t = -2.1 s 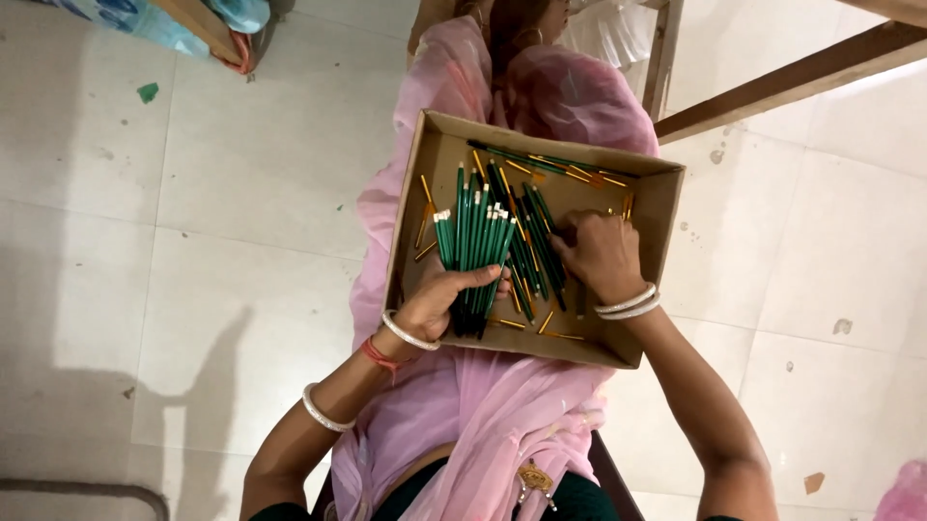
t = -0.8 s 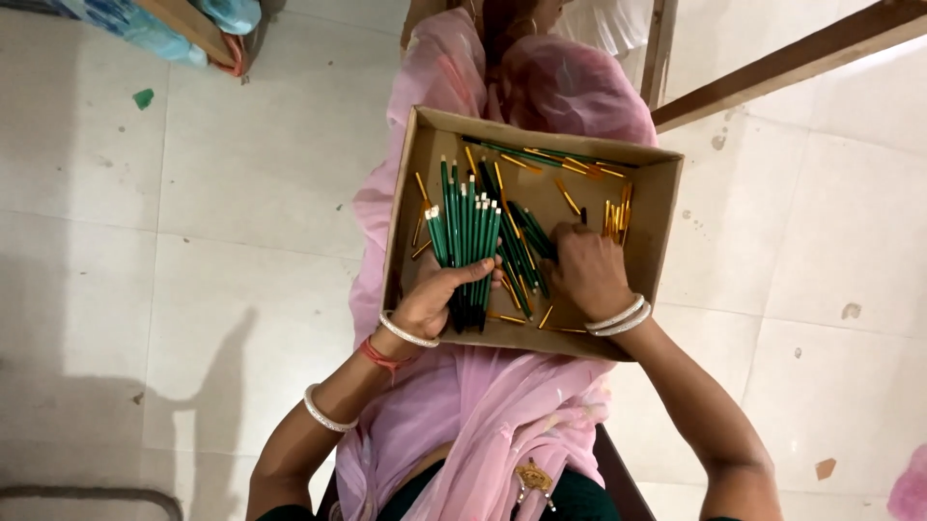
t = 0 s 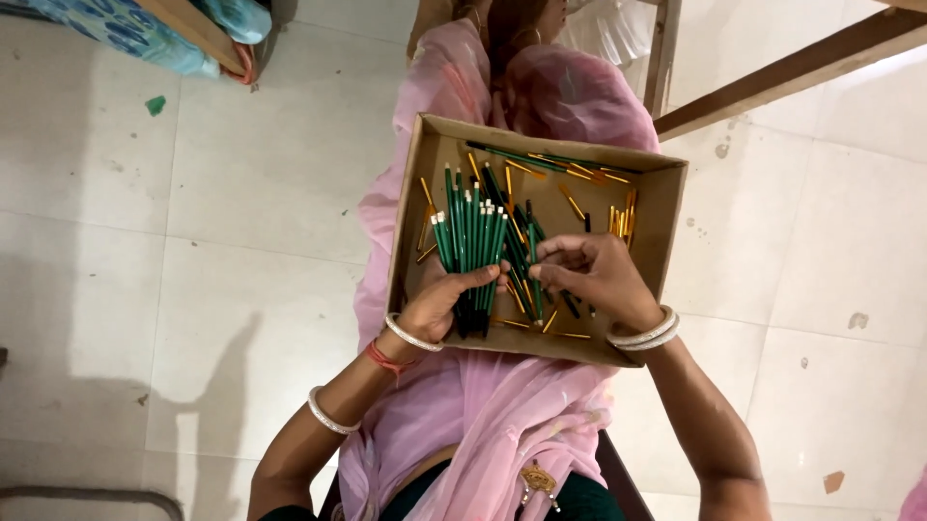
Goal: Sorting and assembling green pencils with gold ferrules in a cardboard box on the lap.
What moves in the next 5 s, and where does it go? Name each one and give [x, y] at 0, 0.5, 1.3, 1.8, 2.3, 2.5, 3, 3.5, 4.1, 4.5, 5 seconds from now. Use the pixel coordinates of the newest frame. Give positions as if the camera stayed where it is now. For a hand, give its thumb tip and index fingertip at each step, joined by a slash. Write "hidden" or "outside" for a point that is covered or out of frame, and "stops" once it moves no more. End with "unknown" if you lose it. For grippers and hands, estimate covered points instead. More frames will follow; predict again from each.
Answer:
bundle of green pencils: [472, 255] [465, 249] [475, 257] [469, 249] [470, 250] [473, 252] [475, 248] [479, 257] [477, 251] [470, 238] [661, 198]
green pencil: [533, 263] [512, 248] hidden hidden hidden hidden hidden hidden hidden hidden hidden
green pencil: hidden hidden [542, 240] [551, 240] [538, 249] [511, 264] [527, 246] [509, 241] hidden hidden hidden
green pencil: hidden hidden hidden hidden hidden [436, 199] [436, 199] [436, 199] [442, 144] [512, 253] hidden
left hand: [494, 269]/[497, 252] [492, 262]/[493, 241] [501, 273]/[504, 253] [496, 266]/[495, 250] [497, 270]/[499, 252] [502, 273]/[501, 253] [503, 269]/[501, 253] [504, 279]/[502, 269] [497, 269]/[497, 272] [501, 258]/[506, 239] [677, 238]/[668, 225]
right hand: [539, 270]/[537, 259] [520, 276]/[522, 248] [550, 269]/[557, 247] [559, 259]/[566, 245] [529, 280]/[522, 271] [504, 282]/[504, 271] [528, 250]/[513, 251] [509, 238]/[517, 215] [450, 155]/[455, 145] [508, 260]/[519, 250] [694, 220]/[702, 113]

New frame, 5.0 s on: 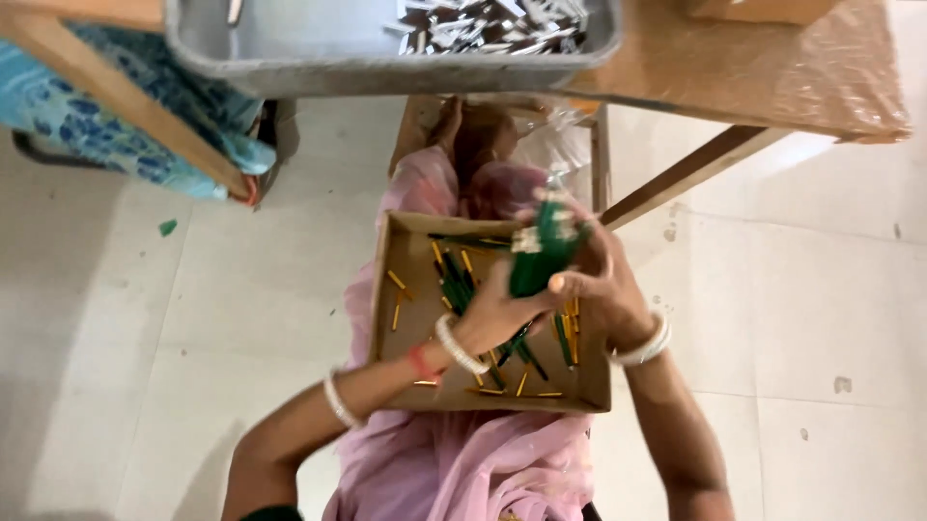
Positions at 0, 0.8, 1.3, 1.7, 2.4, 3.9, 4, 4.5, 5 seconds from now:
bundle of green pencils: [539, 263] [702, 27] [713, 25] [590, 213] [411, 304] [426, 309] stops
green pencil: hidden hidden hidden hidden [504, 313] [502, 312] [507, 309] [458, 300] hidden
left hand: [567, 295]/[563, 286] [685, 76]/[684, 60] [685, 72]/[682, 53] [587, 273]/[584, 256] [439, 308]/[444, 301] [450, 323]/[455, 310] stops
right hand: [542, 274]/[541, 203] outside [689, 1]/outside [559, 207]/[576, 163] [507, 327]/[522, 321] [508, 327]/[520, 322] [511, 327]/[522, 322] [482, 314]/[483, 298] [528, 325]/[542, 320]

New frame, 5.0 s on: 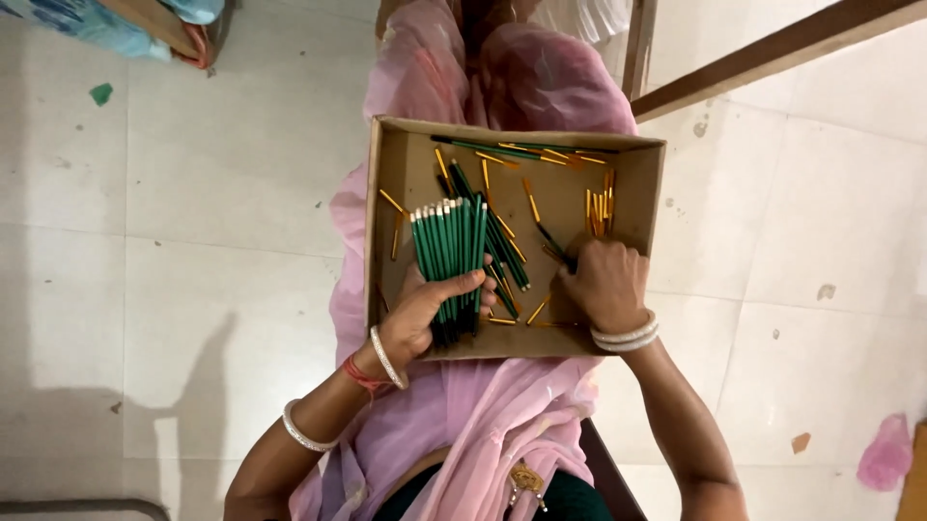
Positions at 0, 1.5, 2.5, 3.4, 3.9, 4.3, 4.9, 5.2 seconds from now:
bundle of green pencils: [452, 263] [438, 252] [435, 264] [439, 267] [431, 269] [446, 258] [447, 262] [457, 269]
green pencil: hidden hidden [317, 53] outside hidden hidden hidden hidden
green pencil: hidden [487, 177] [487, 177] [487, 177] [487, 177] [483, 165] [554, 210] [486, 316]
left hand: [480, 277]/[485, 259] [472, 262]/[474, 246] [457, 271]/[470, 259] [466, 291]/[467, 256] [459, 271]/[476, 268] [476, 270]/[480, 255] [474, 275]/[479, 260] [481, 281]/[484, 265]
right hand: [563, 269]/[580, 264] [573, 201]/[564, 186] [371, 39]/[320, 14] outside [534, 170]/[528, 157] [519, 192]/[538, 200] [561, 256]/[553, 238] [517, 281]/[500, 268]

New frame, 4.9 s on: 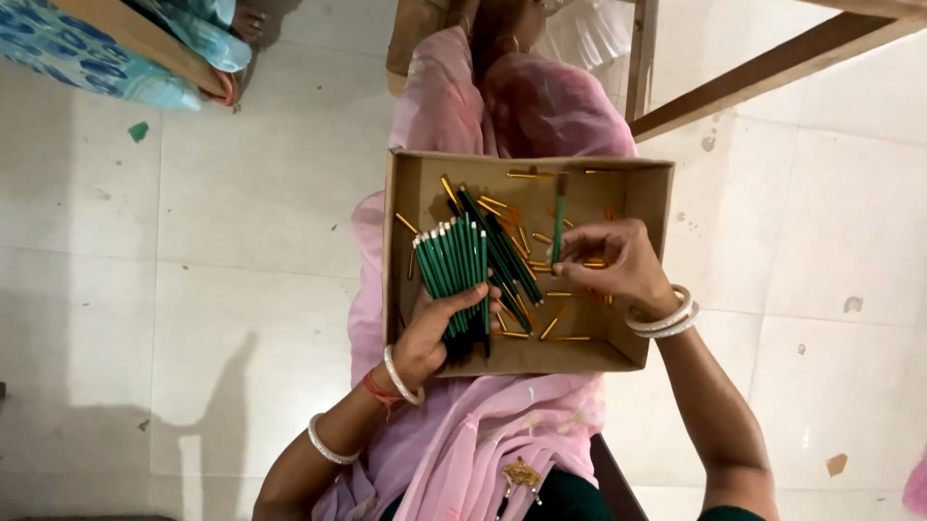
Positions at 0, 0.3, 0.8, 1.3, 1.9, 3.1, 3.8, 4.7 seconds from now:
bundle of green pencils: [456, 278] [465, 284] [451, 280] [470, 272] [458, 275] [452, 264] [488, 296] [408, 250]
green pencil: [559, 226] [494, 330] hidden hidden hidden hidden hidden hidden
green pencil: hidden hidden hidden hidden hidden [535, 249] [521, 345] hidden
left hand: [482, 290]/[487, 276] [488, 295]/[492, 280] [482, 296]/[479, 275] [499, 313]/[494, 302] [491, 296]/[488, 274] [487, 286]/[487, 267] [508, 323]/[517, 311] [448, 287]/[452, 259]
right hand: [566, 270]/[557, 253] [521, 295]/[504, 282] [524, 277]/[528, 263] [557, 270]/[568, 259] [536, 296]/[539, 279] [554, 274]/[564, 254] [563, 300]/[545, 295] [525, 300]/[530, 288]

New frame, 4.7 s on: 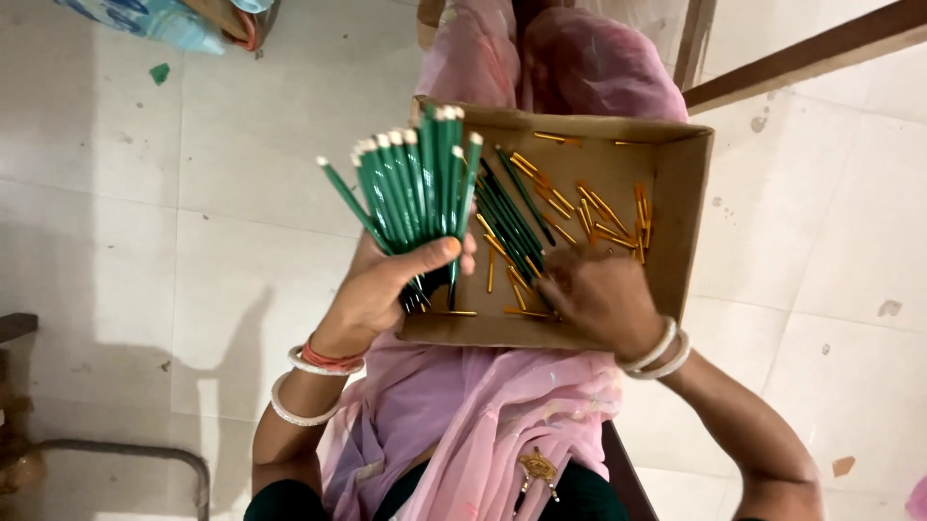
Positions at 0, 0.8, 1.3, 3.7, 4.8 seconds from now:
bundle of green pencils: [417, 207] [409, 215] [478, 254] [468, 253] [464, 246]
green pencil: hidden [576, 241] [550, 324] hidden hidden
left hand: [459, 250]/[465, 221] [446, 241]/[448, 207] [503, 285]/[511, 262] [489, 283]/[501, 243] [498, 266]/[501, 236]
right hand: [541, 271]/[548, 259] [572, 269]/[562, 257] [563, 323]/[550, 305] outside [567, 245]/[580, 241]

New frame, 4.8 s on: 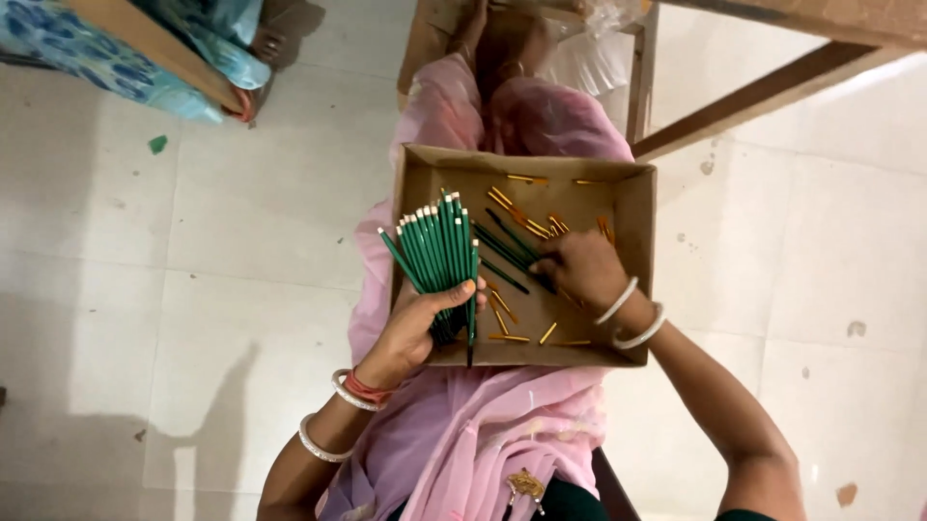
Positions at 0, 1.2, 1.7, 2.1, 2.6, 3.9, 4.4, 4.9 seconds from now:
bundle of green pencils: [439, 268] [461, 283] [442, 266] [461, 272] [472, 272] [434, 247] [455, 254] [456, 251]
small bunch of green pencils: [519, 249] outside [425, 298] [494, 331] [508, 309] hidden hidden hidden
small bunch of green pencils: hidden hidden hidden [519, 246] [519, 246] [524, 237] [517, 226] [479, 287]
left hand: [470, 282]/[472, 258] [483, 306]/[495, 293] [475, 285]/[486, 281] [491, 300]/[491, 283] [501, 298]/[499, 277] [470, 270]/[470, 247] [496, 273]/[488, 258] [494, 264]/[491, 241]
right hand: [534, 266]/[545, 262] outside [421, 273]/[397, 241] [501, 310]/[496, 292] [534, 298]/[509, 272] [539, 262]/[554, 234] [545, 247]/[550, 236] [501, 295]/[495, 246]

